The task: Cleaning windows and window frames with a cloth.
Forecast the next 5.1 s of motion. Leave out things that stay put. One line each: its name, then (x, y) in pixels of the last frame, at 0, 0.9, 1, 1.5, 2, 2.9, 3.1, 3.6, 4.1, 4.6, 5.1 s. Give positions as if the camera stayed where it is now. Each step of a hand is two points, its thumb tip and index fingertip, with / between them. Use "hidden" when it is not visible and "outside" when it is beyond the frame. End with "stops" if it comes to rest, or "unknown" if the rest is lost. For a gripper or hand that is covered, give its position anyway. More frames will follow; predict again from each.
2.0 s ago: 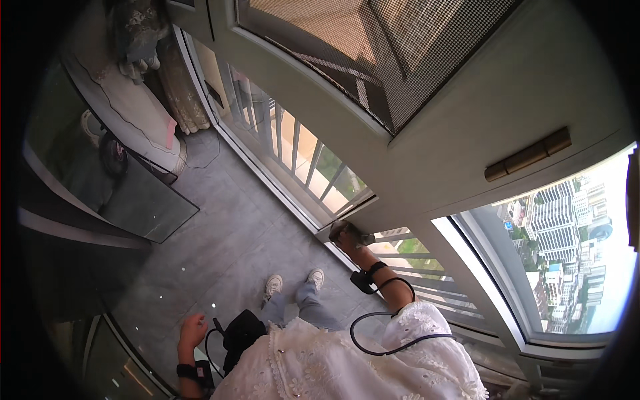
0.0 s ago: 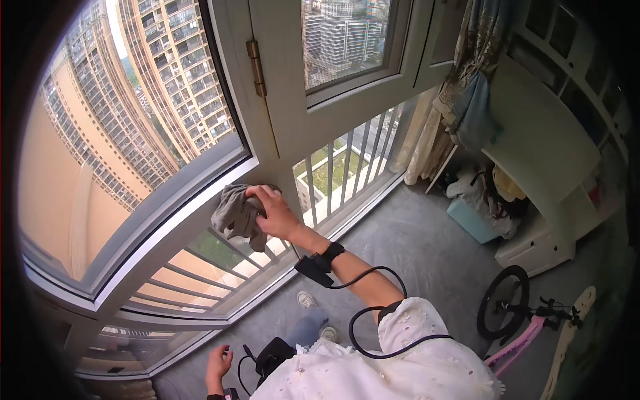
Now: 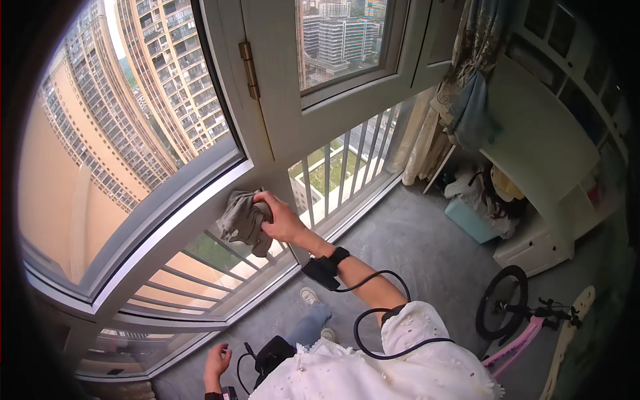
gray cleaning cloth: (244, 219) (348, 115) (367, 109) (418, 97) (426, 86) (429, 94) (418, 105) (411, 111) (384, 159) (361, 216) (354, 248)
left hand: (232, 351)/(228, 345) (283, 255)/(281, 250) (286, 253)/(283, 249) (331, 183)/(333, 173) (346, 131)/(349, 106) (346, 127)/(352, 104) (351, 122)/(356, 98) (364, 124)/(369, 96) (376, 168)/(359, 165) (311, 237)/(315, 229) (327, 238)/(323, 222)
right hand: (267, 213)/(257, 194) (341, 129)/(343, 125) (358, 119)/(364, 113) (417, 99)/(428, 86) (424, 82)/(434, 75) (429, 85)/(440, 87) (416, 99)/(426, 95) (421, 100)/(413, 97) (381, 153)/(368, 139) (372, 203)/(349, 198) (353, 229)/(347, 231)

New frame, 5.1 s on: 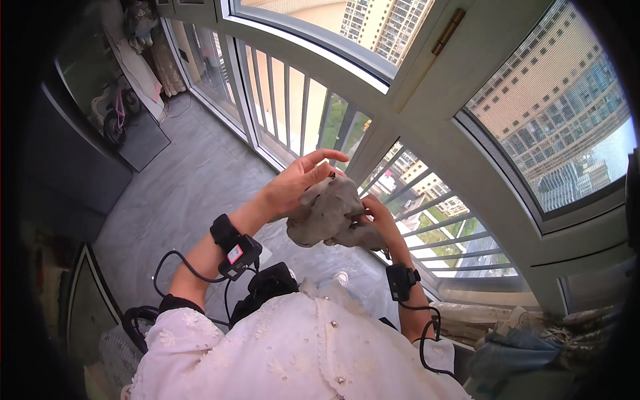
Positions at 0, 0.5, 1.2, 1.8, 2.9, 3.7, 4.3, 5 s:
gray cleaning cloth: (329, 212) (338, 193) (352, 209) (343, 204) (345, 214) (377, 209) (378, 217) (351, 213)
left hand: (322, 155)/(345, 161) (319, 158)/(325, 139) (356, 217)/(351, 174) (337, 176)/(355, 185) (344, 215)/(351, 208) (349, 221)/(358, 207) (362, 232)/(361, 183) (350, 186)/(359, 191)
right hand: (355, 219)/(353, 214) (382, 219)/(383, 207) (371, 206)/(354, 182) (357, 213)/(361, 200) (363, 207)/(358, 198) (388, 191)/(382, 186) (388, 188)/(377, 187) (375, 216)/(365, 210)

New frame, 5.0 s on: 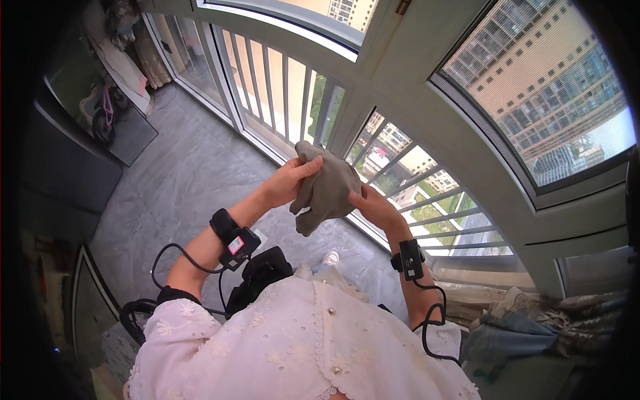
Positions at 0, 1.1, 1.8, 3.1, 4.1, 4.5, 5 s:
gray cleaning cloth: (324, 187) (319, 194) (349, 196) (492, 176) (342, 61) (314, 42) (226, 15)
left hand: (318, 158)/(331, 164) (295, 189)/(299, 183) (323, 183)/(335, 162) (272, 165)/(278, 156) (160, 223)/(161, 216) (154, 206)/(156, 201) (136, 154)/(138, 151)
right hand: (349, 189)/(341, 184) (345, 203)/(345, 186) (381, 214)/(369, 191) (459, 181)/(487, 163) (331, 89)/(325, 58) (296, 61)/(299, 30) (220, 32)/(215, 10)

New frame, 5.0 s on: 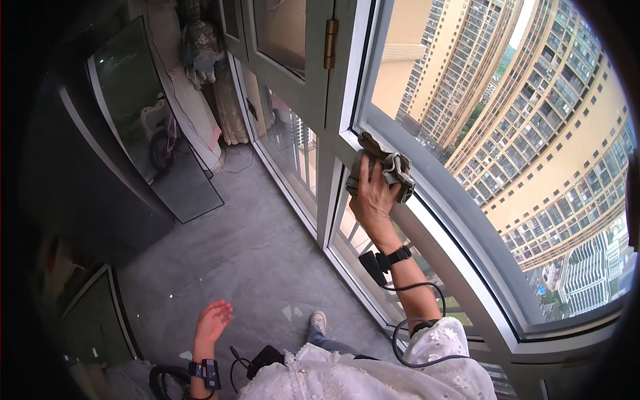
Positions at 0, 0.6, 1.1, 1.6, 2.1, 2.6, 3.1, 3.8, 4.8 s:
gray cleaning cloth: (381, 171) (354, 140) (310, 87) (274, 61) (242, 16) (247, 52) (234, 37) (254, 62) (187, 158)
left hand: (220, 309)/(221, 303) (179, 252)/(182, 248) (160, 234)/(162, 230) (161, 188)/(163, 185) (165, 154)/(167, 151) (152, 166)/(155, 164) (140, 181)/(141, 182) (138, 173)/(140, 172) (133, 189)/(135, 188)
right hand: (365, 193)/(368, 157) (344, 145)/(357, 124) (303, 105)/(300, 78) (269, 77)/(266, 57) (238, 30)/(234, 14) (244, 61)/(242, 44) (231, 46)/(229, 36) (254, 72)/(247, 63) (194, 146)/(196, 152)

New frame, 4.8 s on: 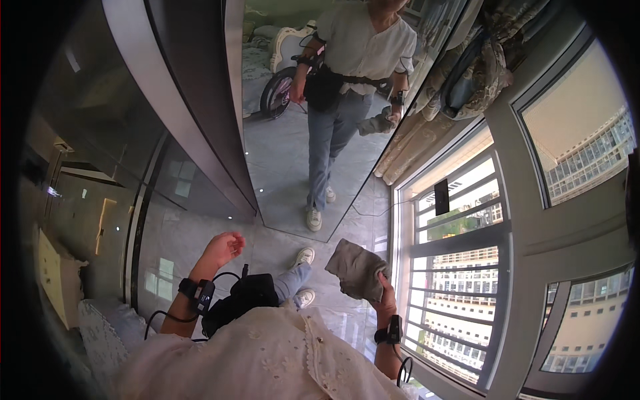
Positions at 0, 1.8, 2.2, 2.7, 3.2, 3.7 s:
gray cleaning cloth: (357, 270) (187, 122) (203, 148) (170, 114) (154, 163) (92, 90)
left hand: (233, 239)/(237, 235) (113, 117)/(84, 105) unknown
right hand: (381, 274)/(371, 266) (166, 147)/(184, 114) (181, 169)/(198, 144) (151, 134)/(173, 102) (152, 173)/(140, 157) (101, 107)/(87, 98)

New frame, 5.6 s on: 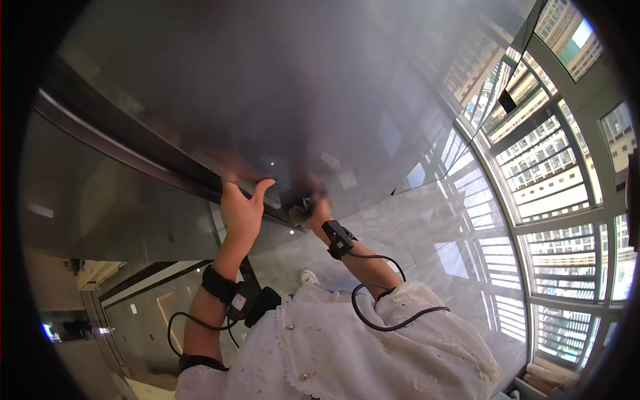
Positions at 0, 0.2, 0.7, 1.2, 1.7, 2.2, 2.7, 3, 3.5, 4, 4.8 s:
gray cleaning cloth: (301, 210) (300, 197) (391, 159) (352, 195) (271, 214) (130, 147) (247, 222) (227, 230) (221, 219) (80, 227) (110, 248)
left hand: (255, 184)/(233, 175) (246, 192)/(224, 179) (237, 201)/(219, 189) (230, 207)/(213, 189) (247, 211)/(226, 187) (161, 255)/(136, 244) (155, 246)/(103, 246) (154, 248)/(104, 250) (152, 247)/(103, 247) (148, 264)/(128, 252) (177, 342)/(169, 334)
right hand: (318, 193)/(317, 193) (318, 180)/(305, 176) (395, 152)/(405, 150) (346, 191)/(343, 188) (272, 195)/(263, 195) (150, 185)/(135, 158) (243, 228)/(249, 210) (227, 235)/(232, 207) (219, 233)/(219, 215) (111, 241)/(71, 227) (128, 261)/(116, 261)

